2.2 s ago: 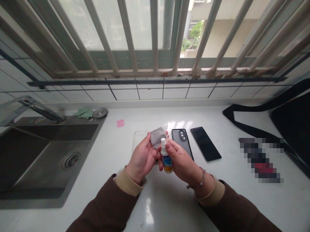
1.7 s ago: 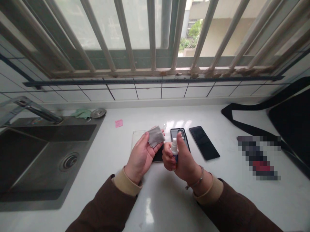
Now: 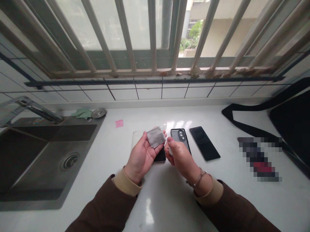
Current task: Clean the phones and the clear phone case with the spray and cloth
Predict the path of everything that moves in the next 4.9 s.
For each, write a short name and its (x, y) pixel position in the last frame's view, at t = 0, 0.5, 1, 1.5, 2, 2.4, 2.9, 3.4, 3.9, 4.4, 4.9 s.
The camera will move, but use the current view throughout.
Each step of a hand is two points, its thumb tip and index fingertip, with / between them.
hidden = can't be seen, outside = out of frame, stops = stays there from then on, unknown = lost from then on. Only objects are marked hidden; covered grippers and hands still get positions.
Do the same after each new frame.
gray cleaning cloth: (155, 137) (156, 137) (157, 139) (153, 138) (152, 138) (153, 138) (153, 138) (152, 138) (153, 138) (153, 138) (161, 145)
small white spray bottle: (170, 150) (173, 148) (172, 148) (181, 119) (173, 119) stops
small clear bottle cap: (165, 126) (165, 126) (165, 126) (165, 126) (165, 126) (165, 126) (164, 126) (175, 108) (175, 112) stops
left hand: (147, 132)/(159, 129) (147, 132)/(160, 130) (150, 133)/(161, 131) (148, 133)/(156, 131) (148, 133)/(156, 131) (148, 133)/(156, 131) (148, 133)/(156, 131) (147, 132)/(155, 131) (148, 133)/(156, 131) (148, 133)/(158, 132) (157, 137)/(164, 134)
right hand: (169, 137)/(170, 158) (171, 134)/(171, 155) (172, 135)/(171, 156) (175, 116)/(174, 112) (170, 117)/(170, 113) (167, 126)/(164, 126) (166, 127)/(164, 127) (177, 110)/(175, 107) (173, 116)/(172, 111) (171, 118)/(172, 109) (168, 138)/(161, 145)

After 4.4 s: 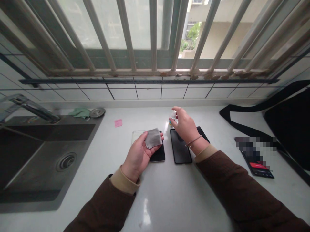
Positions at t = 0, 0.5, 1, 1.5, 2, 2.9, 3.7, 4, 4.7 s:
gray cleaning cloth: (153, 138) (161, 145) (171, 137) (170, 138) (172, 140) (162, 140) (159, 159) (178, 134) (151, 162)
clear phone case: (137, 139) (137, 139) (137, 139) (142, 139) (159, 146) (167, 163) (155, 151) (163, 155) (150, 150)
left hand: (148, 133)/(157, 132) (157, 136)/(164, 134) (136, 139)/(129, 141) (138, 133)/(138, 130) (150, 134)/(155, 139) (157, 140)/(170, 137) (142, 133)/(150, 129) (150, 136)/(161, 133) (141, 132)/(147, 128)
right hand: (171, 118)/(171, 109) (168, 138)/(161, 145) (179, 131)/(173, 134) (177, 132)/(172, 135) (178, 132)/(173, 136) (164, 153)/(156, 145) (162, 155)/(159, 161) (182, 134)/(176, 132) (156, 165)/(152, 168)

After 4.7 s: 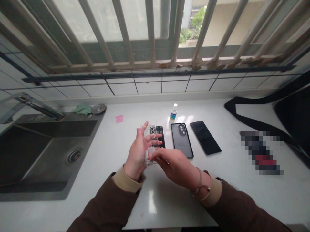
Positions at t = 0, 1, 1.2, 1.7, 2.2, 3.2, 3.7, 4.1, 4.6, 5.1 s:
gray cleaning cloth: (150, 156) (151, 161) (152, 159) (164, 134) (153, 145) (164, 136) (161, 144) (161, 150) (160, 167) (161, 159)
clear phone case: (149, 144) (151, 145) (151, 145) (160, 154) (153, 146) (162, 152) (160, 155) (159, 150) (162, 152) (162, 153)
left hand: (140, 127)/(147, 123) (144, 127)/(152, 125) (143, 127)/(152, 125) (150, 130)/(166, 129) (141, 128)/(153, 125) (152, 131)/(163, 130) (153, 132)/(165, 130) (147, 129)/(162, 128) (151, 131)/(164, 130) (151, 131)/(169, 129)
right hand: (155, 160)/(151, 163) (156, 160)/(151, 165) (158, 158)/(154, 163) (169, 141)/(165, 137) (160, 155)/(150, 154) (166, 144)/(163, 140) (162, 147)/(161, 134) (163, 152)/(162, 148) (157, 172)/(164, 166) (162, 154)/(162, 158)

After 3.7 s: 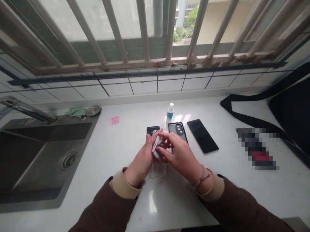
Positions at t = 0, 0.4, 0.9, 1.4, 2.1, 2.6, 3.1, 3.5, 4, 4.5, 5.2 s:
gray cleaning cloth: (158, 146) (158, 152) (158, 169) (159, 161) (170, 138) (158, 156) (165, 144) (171, 148) (164, 150) (167, 141) (165, 144)
clear phone case: (158, 157) (156, 151) (159, 153) (160, 155) (165, 159) (146, 145) (159, 156) (152, 152) (157, 153) (162, 153) (159, 153)
left hand: (150, 134)/(162, 130) (143, 130)/(159, 129) (148, 133)/(161, 131) (147, 132)/(166, 129) (159, 145)/(166, 132) (134, 131)/(142, 121) (154, 136)/(163, 131) (150, 132)/(158, 130) (159, 137)/(160, 137) (168, 143)/(161, 133) (147, 131)/(157, 124)
right hand: (159, 148)/(158, 135) (160, 153)/(159, 149) (154, 175)/(162, 168) (159, 155)/(159, 160) (167, 135)/(176, 140) (157, 156)/(165, 154) (167, 141)/(173, 144) (168, 151)/(177, 148) (160, 150)/(167, 148) (167, 137)/(172, 140) (162, 140)/(168, 140)

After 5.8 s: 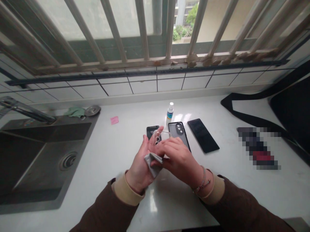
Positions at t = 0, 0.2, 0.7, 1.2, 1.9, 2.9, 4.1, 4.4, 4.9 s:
gray cleaning cloth: (154, 163) (160, 148) (173, 137) (173, 137) (157, 168) (176, 146) (166, 145) (177, 134) (159, 171)
clear phone case: (160, 150) (163, 155) (166, 153) (162, 157) (155, 150) (168, 159) (165, 160) (164, 158) (154, 148)
left hand: (148, 133)/(161, 128) (152, 136)/(168, 131) (165, 147)/(177, 138) (149, 133)/(166, 129) (150, 134)/(154, 129) (185, 182)/(168, 130) (156, 137)/(165, 130) (155, 134)/(165, 132) (146, 133)/(152, 128)
right hand: (151, 162)/(159, 160) (159, 147)/(166, 150) (170, 133)/(178, 140) (171, 132)/(180, 138) (154, 164)/(161, 164) (176, 136)/(184, 145) (165, 141)/(169, 144) (178, 128)/(182, 131) (159, 172)/(166, 168)

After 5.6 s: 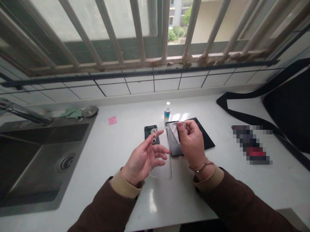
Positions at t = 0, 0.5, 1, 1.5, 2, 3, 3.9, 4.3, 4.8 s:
gray cleaning cloth: (175, 131) (160, 160) (162, 156) (153, 165) (171, 136) (172, 140) (159, 152) (151, 169) (154, 164)
clear phone case: (160, 153) (144, 145) (146, 149) (155, 154) (158, 151) (167, 156) (152, 152) (149, 149) (156, 152)
left hand: (152, 136)/(162, 133) (132, 129)/(147, 126) (137, 131)/(155, 131) (142, 133)/(167, 136) (162, 149)/(167, 136) (170, 162)/(172, 148) (138, 131)/(150, 133) (135, 131)/(146, 126) (143, 132)/(155, 128)
right hand: (179, 124)/(180, 130) (161, 160)/(168, 158) (161, 149)/(167, 151) (155, 166)/(158, 164) (174, 131)/(178, 134) (169, 132)/(174, 135) (156, 145)/(162, 147) (154, 179)/(155, 174) (151, 159)/(154, 160)

